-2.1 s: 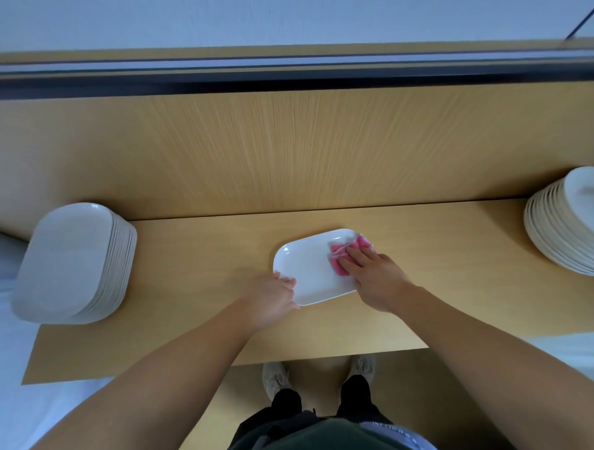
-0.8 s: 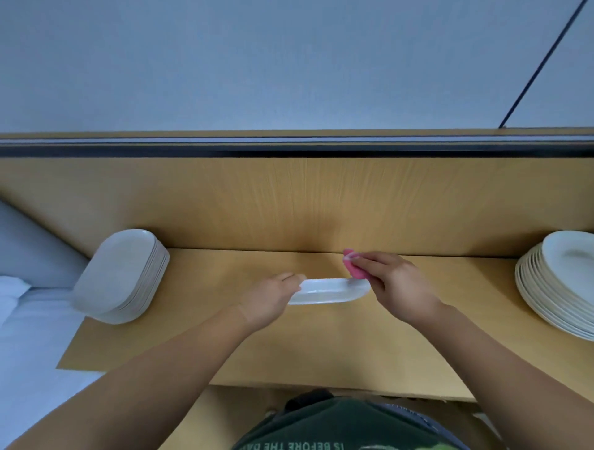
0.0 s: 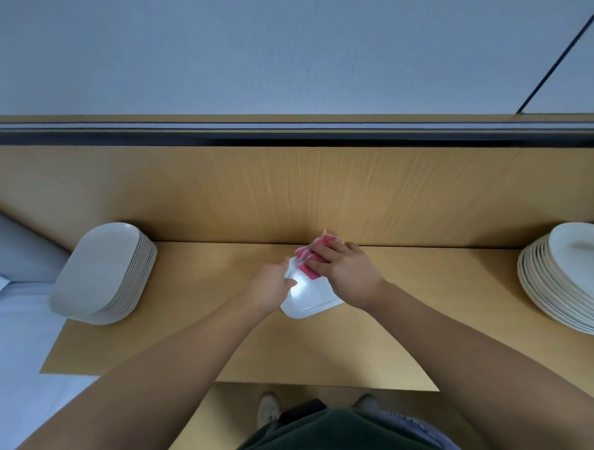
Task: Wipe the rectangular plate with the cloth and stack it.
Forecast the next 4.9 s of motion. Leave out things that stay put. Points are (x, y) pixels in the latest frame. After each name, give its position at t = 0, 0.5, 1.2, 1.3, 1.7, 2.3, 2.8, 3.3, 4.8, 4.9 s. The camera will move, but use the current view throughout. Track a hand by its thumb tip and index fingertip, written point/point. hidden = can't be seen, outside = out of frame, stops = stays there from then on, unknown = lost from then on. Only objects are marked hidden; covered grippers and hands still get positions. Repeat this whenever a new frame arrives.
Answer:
pink cloth: (315, 255) (305, 259) (348, 272) (346, 270) (338, 271) (335, 291) (325, 305) (325, 286) (324, 260) (326, 263)
white rectangular plate: (316, 286) (313, 282) (312, 283) (312, 287) (311, 297) (312, 287) stops
left hand: (294, 276)/(288, 252) (287, 279)/(288, 261) (285, 283)/(282, 271) (285, 289)/(283, 262) (290, 327)/(292, 277) (301, 321)/(292, 281) (294, 318)/(286, 271) (292, 319)/(290, 273) (297, 316)/(293, 272) (295, 315)/(291, 271)
right hand: (332, 277)/(312, 270) (325, 280)/(297, 262) (353, 289)/(351, 258) (351, 285)/(348, 256) (342, 280)/(330, 260) (337, 307)/(329, 285) (320, 329)/(313, 316) (325, 298)/(313, 279) (323, 266)/(315, 250) (326, 270)/(322, 251)

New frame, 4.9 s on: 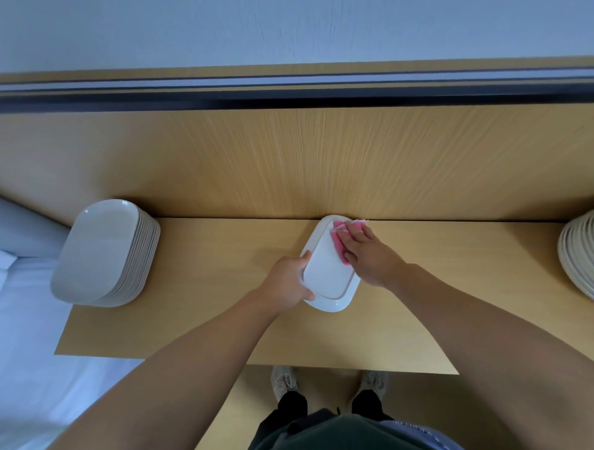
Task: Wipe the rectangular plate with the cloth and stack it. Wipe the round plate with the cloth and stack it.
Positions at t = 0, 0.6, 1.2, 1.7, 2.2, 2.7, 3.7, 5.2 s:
pink cloth: (345, 239) (360, 267) (336, 266) (243, 255) (178, 254) (180, 253) (593, 313) outside
white rectangular plate: (332, 264) (350, 277) (303, 277) (107, 281) (31, 283) (35, 267) hidden hidden
white round plate: outside outside outside outside outside outside outside (572, 251)
left hand: (313, 297)/(307, 249) (321, 298)/(320, 253) (270, 289)/(277, 272) (139, 318)/(150, 303) (88, 313)/(104, 293) (101, 288)/(112, 279) (449, 263)/(447, 250) outside
right hand: (346, 248)/(341, 226) (371, 286)/(352, 270) (350, 275)/(326, 265) (261, 263)/(235, 255) (198, 263)/(168, 256) (196, 262)/(170, 254) (592, 325)/(586, 296) outside

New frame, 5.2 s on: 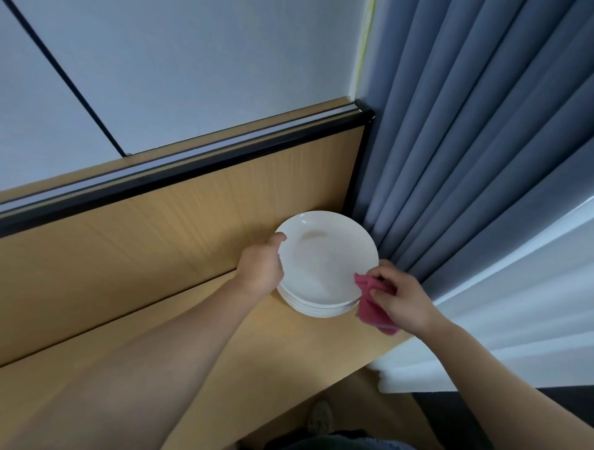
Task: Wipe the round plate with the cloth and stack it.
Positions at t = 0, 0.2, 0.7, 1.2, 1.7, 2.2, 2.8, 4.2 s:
pink cloth: (375, 302) (376, 302) (341, 311) (209, 396) (169, 417) (134, 377) (129, 354) (101, 435)
white round plate: (327, 258) (326, 255) (275, 281) (97, 399) (61, 427) (70, 424) (65, 422) (71, 411)
left hand: (274, 251)/(281, 228) (271, 250)/(278, 235) (218, 283)/(230, 272) (82, 391)/(94, 378) (64, 433)/(71, 427) (59, 424)/(57, 399) (73, 446)/(56, 387) (73, 435)/(77, 377)
right hand: (373, 289)/(363, 284) (376, 289)/(366, 286) (340, 302)/(327, 299) (208, 385)/(191, 385) (156, 410)/(156, 408) (131, 369)/(122, 378) (137, 377)/(130, 339) outside/(107, 433)

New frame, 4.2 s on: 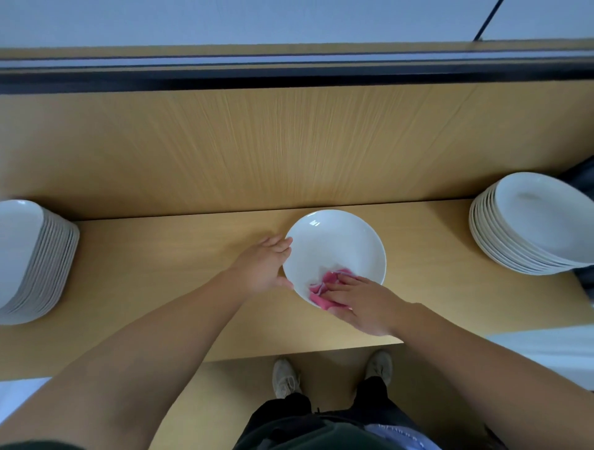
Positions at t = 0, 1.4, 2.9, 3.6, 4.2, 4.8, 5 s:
pink cloth: (329, 289) (326, 229) (406, 256) (423, 202) (380, 202) (267, 213) (261, 220)
white round plate: (334, 259) (334, 262) (333, 259) (393, 250) (342, 259) (294, 268) (285, 267)
left hand: (296, 281)/(293, 240) (286, 271)/(304, 267) (341, 302)/(349, 276) (388, 248)/(369, 234) (324, 244)/(319, 212) (267, 272)/(266, 240) (264, 274)/(261, 236)
right hand: (330, 305)/(317, 291) (338, 242)/(319, 229) (422, 261)/(402, 257) (447, 214)/(416, 201) (405, 214)/(376, 200) (288, 221)/(262, 205) (281, 230)/(259, 208)

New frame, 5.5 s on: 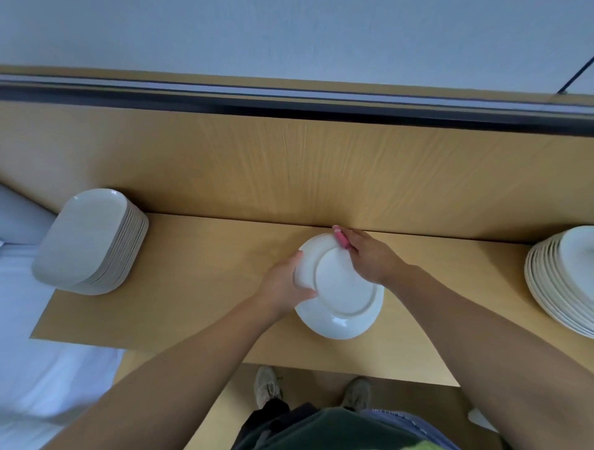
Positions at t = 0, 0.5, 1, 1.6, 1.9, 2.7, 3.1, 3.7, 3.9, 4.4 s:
pink cloth: (342, 238) (335, 252) (351, 253) (345, 251) (360, 257) (371, 263) (382, 284) (373, 272) (366, 267) (368, 293)
white round plate: (339, 286) (344, 300) (340, 294) (340, 293) (340, 291) (346, 291) (345, 292) (351, 292) stops
left hand: (317, 293)/(301, 251) (329, 311)/(326, 260) (326, 313)/(313, 256) (329, 310)/(320, 258) (325, 306)/(312, 255) (328, 303)/(317, 259) (330, 307)/(317, 259) (332, 300)/(321, 258) stops
right hand: (349, 241)/(337, 227) (340, 252)/(323, 244) (354, 255)/(346, 241) (347, 252)/(334, 241) (363, 264)/(357, 244) (376, 271)/(369, 250) (383, 296)/(380, 272) (375, 286)/(363, 263) (363, 274)/(353, 249) (371, 318)/(350, 303)

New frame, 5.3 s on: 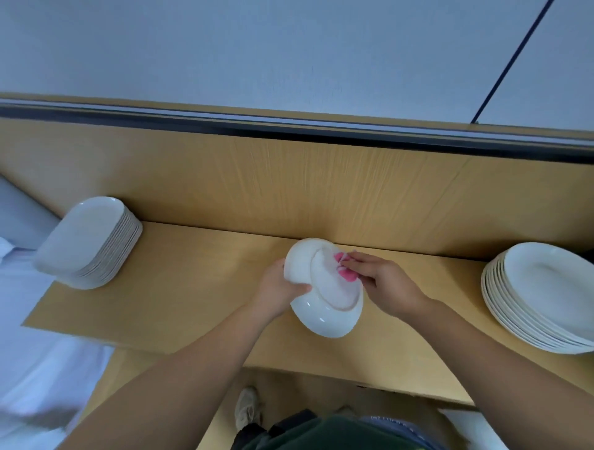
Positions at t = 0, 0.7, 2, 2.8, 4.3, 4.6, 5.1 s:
pink cloth: (345, 268) (355, 259) (234, 268) (322, 264) outside outside (558, 244)
white round plate: (324, 288) (261, 251) (184, 259) (171, 262) stops
white round plate: (559, 289) (559, 289) (559, 289) (559, 289) (577, 279) (588, 277) (489, 272)
left hand: (314, 290)/(311, 270) (267, 280)/(278, 258) (151, 296)/(169, 291) (252, 263)/(256, 255) (498, 258)/(492, 239) (500, 251)/(501, 239) (413, 244)/(420, 238)
right hand: (352, 274)/(340, 266) (369, 267)/(349, 250) (250, 274)/(225, 263) (332, 275)/(317, 257) outside outside (567, 255)/(557, 232)

